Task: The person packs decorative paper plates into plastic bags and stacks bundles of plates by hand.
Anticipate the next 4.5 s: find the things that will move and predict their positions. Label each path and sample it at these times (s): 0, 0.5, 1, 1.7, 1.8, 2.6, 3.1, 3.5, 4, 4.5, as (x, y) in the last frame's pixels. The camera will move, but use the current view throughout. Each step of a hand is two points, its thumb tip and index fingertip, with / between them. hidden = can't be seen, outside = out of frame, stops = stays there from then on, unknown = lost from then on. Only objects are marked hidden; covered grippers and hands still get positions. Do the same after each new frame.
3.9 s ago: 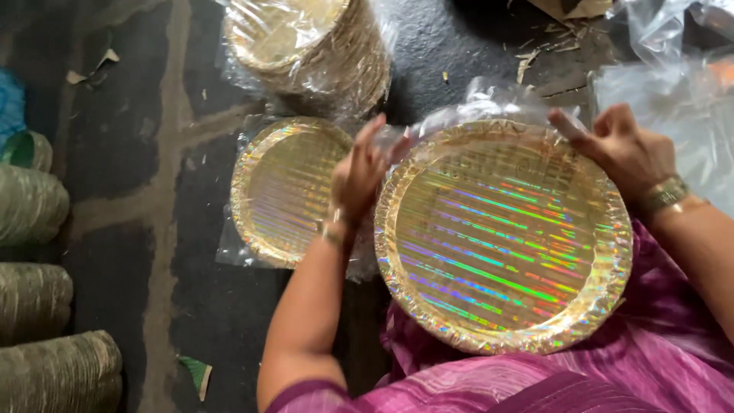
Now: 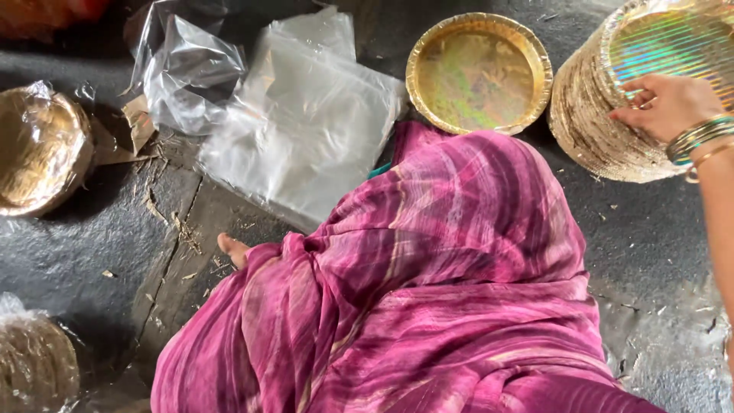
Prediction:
bunch of gold paper plates with brown backs: (674, 60) (688, 39) (489, 74) (357, 263) (367, 266) (389, 259) (394, 258) (409, 251) (416, 249) (410, 268)
right hand: (612, 116)/(631, 90) (613, 105)/(643, 75) (577, 169)/(572, 146) (430, 267)/(434, 240) (431, 262)/(427, 239) (447, 259)/(462, 248) (455, 267)/(464, 254) (470, 244)/(453, 233) (480, 259)/(472, 227) (463, 273)/(458, 243)

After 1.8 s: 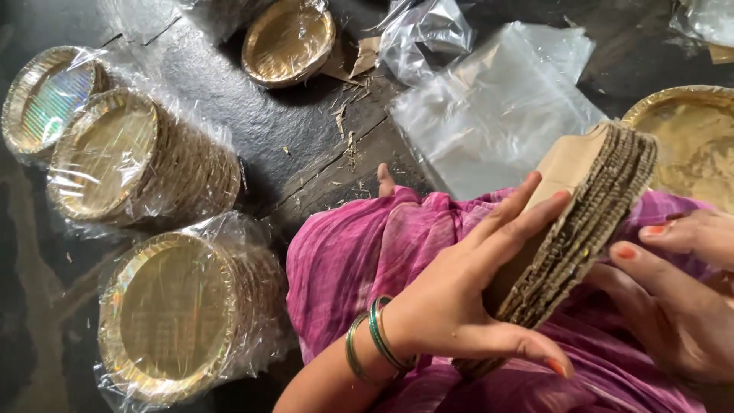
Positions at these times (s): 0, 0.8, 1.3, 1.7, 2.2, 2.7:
bunch of gold paper plates with brown backs: (562, 241) (579, 247) (589, 247) (600, 250) (608, 252) (605, 262)
left hand: (550, 373)/(545, 212) (549, 382)/(544, 225) (556, 377)/(544, 218) (550, 381)/(547, 223) (551, 394)/(553, 232) (552, 408)/(553, 241)
right hand: (602, 274)/(633, 246) (617, 282)/(649, 277) (623, 293)/(655, 282) (637, 284)/(636, 261) (640, 304)/(660, 266) (625, 304)/(653, 269)

